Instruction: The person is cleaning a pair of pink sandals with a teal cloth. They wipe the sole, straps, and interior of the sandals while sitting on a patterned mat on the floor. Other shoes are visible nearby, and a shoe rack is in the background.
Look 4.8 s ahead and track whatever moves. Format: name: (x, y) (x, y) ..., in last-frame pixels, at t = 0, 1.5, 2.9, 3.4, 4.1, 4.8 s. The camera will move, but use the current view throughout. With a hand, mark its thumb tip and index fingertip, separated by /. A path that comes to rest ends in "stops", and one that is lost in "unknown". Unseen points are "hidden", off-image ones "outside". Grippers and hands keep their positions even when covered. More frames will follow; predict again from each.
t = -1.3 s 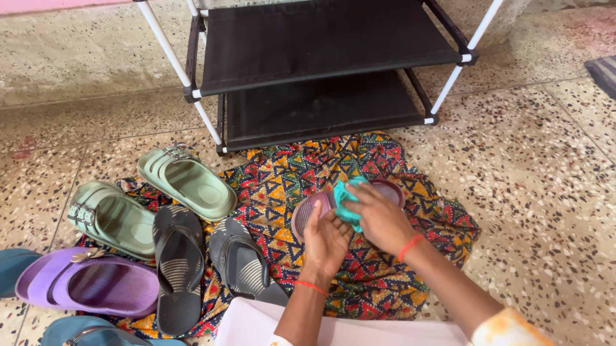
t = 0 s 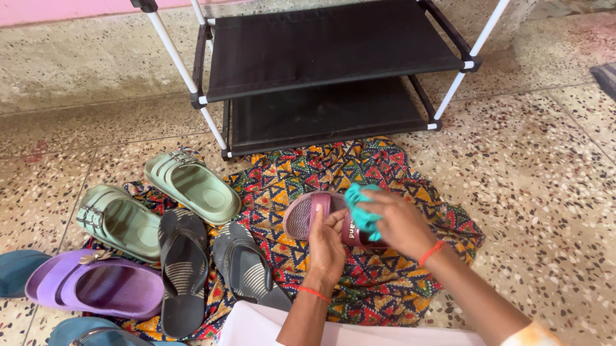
teal cloth: (364, 210) (342, 226) (340, 226) (365, 241) (352, 208) (341, 222)
left hand: (318, 203)/(350, 208) (299, 207)/(341, 208) (316, 206)/(338, 207) (318, 206)/(349, 210) (318, 210)/(347, 214) (308, 209)/(339, 208)
right hand: (382, 221)/(358, 205) (362, 247)/(341, 238) (354, 251)/(334, 229) (382, 253)/(364, 245) (374, 218)/(348, 207) (367, 231)/(341, 226)

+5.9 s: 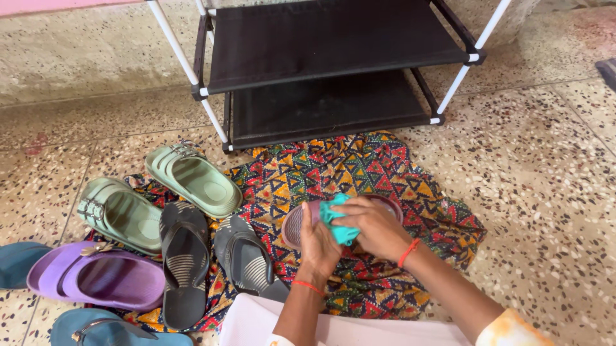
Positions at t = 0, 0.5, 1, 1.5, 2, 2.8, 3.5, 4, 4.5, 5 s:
teal cloth: (339, 219) (341, 217) (345, 219) (352, 207) (356, 204) (341, 221) (380, 252) (338, 219) (339, 215) (342, 209)
right hand: (361, 227)/(336, 226) (364, 223)/(338, 220) (367, 225)/(342, 221) (370, 218)/(346, 207) (376, 217)/(350, 202) (365, 233)/(338, 224) (399, 256)/(384, 256) (354, 232)/(334, 218) (357, 219)/(336, 217) (365, 219)/(338, 212)

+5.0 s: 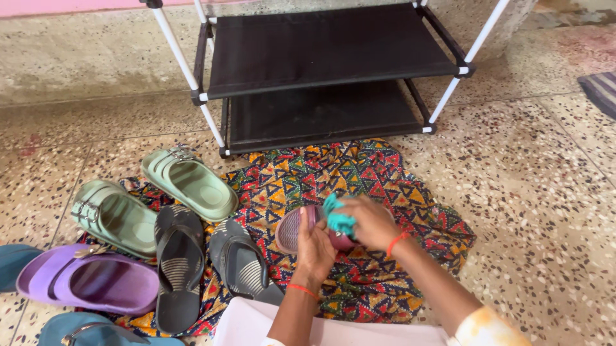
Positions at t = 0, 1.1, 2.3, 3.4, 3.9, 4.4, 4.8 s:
teal cloth: (338, 214) (401, 201) (391, 199) (361, 203) (365, 221) (360, 216) (362, 241)
left hand: (300, 208)/(339, 207) (308, 204)/(338, 207) (354, 202)/(361, 210) (338, 205)/(371, 208) (328, 199)/(366, 205) (319, 202)/(361, 204) (307, 199)/(351, 201)
right hand: (360, 224)/(334, 217) (410, 202)/(399, 183) (401, 206)/(386, 179) (378, 212)/(357, 195) (380, 237)/(360, 213) (377, 226)/(353, 204) (379, 259)/(359, 242)

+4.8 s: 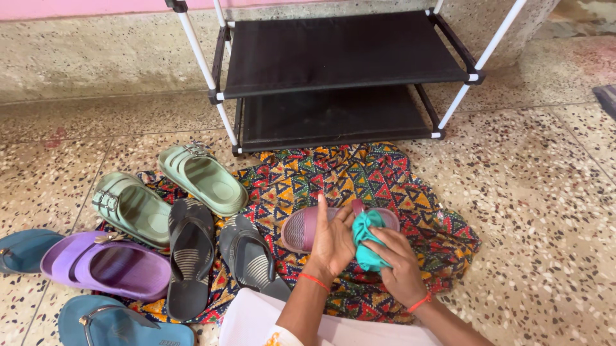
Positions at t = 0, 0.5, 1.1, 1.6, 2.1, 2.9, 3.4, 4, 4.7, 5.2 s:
teal cloth: (369, 239) (370, 205) (372, 239) (370, 213) (370, 223) (367, 228) (360, 226) (370, 215) (367, 214) (371, 256)
left hand: (317, 196)/(360, 200) (345, 202)/(370, 206) (321, 198)/(360, 203) (339, 204)/(370, 209) (335, 204)/(374, 212) (333, 206)/(372, 212) (322, 201)/(364, 204) (337, 206)/(369, 212) (329, 204)/(369, 211) (312, 202)/(360, 207)
right hand: (386, 258)/(366, 240) (380, 209)/(362, 196) (389, 258)/(368, 237) (383, 219)/(362, 204) (384, 238)/(366, 216) (383, 248)/(364, 224) (379, 245)/(356, 226) (378, 215)/(360, 202) (381, 222)/(363, 204) (388, 276)/(367, 258)

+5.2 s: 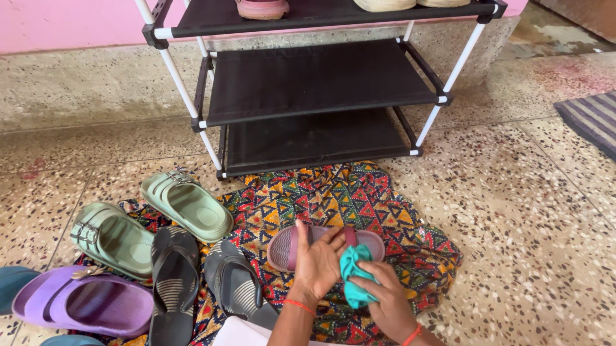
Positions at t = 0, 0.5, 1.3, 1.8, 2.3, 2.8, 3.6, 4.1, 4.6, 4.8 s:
pink sandal: (325, 247) (325, 248) (342, 218) (335, 227) (328, 220) (327, 227) (330, 226) (312, 222) (317, 221) (303, 213)
teal cloth: (357, 275) (402, 236) (366, 257) (371, 209) (363, 222) (342, 194) (365, 241) (343, 220) (368, 215) (321, 192)
left hand: (296, 223)/(344, 225) (381, 258)/(378, 258) (294, 196)/(330, 198) (320, 198)/(330, 202) (330, 213)/(320, 189) (327, 219)/(326, 193) (321, 211)/(317, 190) (299, 205)/(288, 186) (298, 201)/(294, 187) (296, 196)/(303, 186)
right hand: (375, 294)/(353, 277) (418, 248)/(404, 226) (384, 263)/(367, 253) (384, 223)/(369, 193) (372, 232)/(362, 203) (361, 212)/(344, 182) (377, 248)/(370, 221) (356, 244)/(347, 212) (379, 229)/(377, 196) (336, 218)/(331, 178)

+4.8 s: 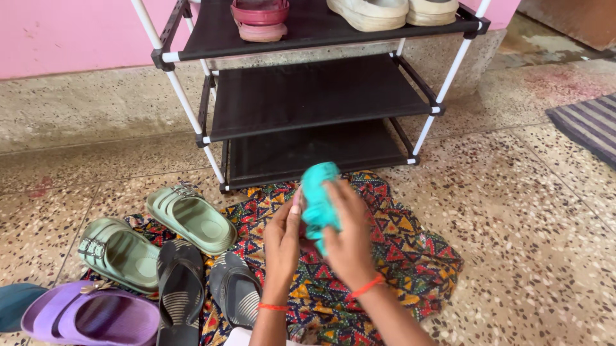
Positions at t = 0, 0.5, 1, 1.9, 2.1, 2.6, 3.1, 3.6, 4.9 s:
pink sandal: (304, 223) (311, 226) (304, 217) (312, 218) (312, 225) (319, 232) (316, 241) (331, 246) (339, 252)
teal cloth: (321, 202) (342, 262) (326, 226) (339, 229) (358, 233) (390, 221) (391, 216) (326, 240) (371, 232)
left hand: (296, 206)/(303, 197) (287, 206)/(290, 200) (299, 211)/(299, 229) (323, 237)/(317, 225) (328, 245)/(323, 241) (296, 218)/(303, 227) (304, 225)/(312, 227) (327, 252)/(336, 250) (328, 227)/(322, 239)
right hand: (336, 227)/(330, 187) (346, 276)/(344, 241) (332, 258)/(327, 222) (349, 251)/(342, 221) (366, 247)/(362, 217) (393, 233)/(398, 206) (395, 230)/(402, 201) (345, 260)/(321, 242) (384, 250)/(369, 225)

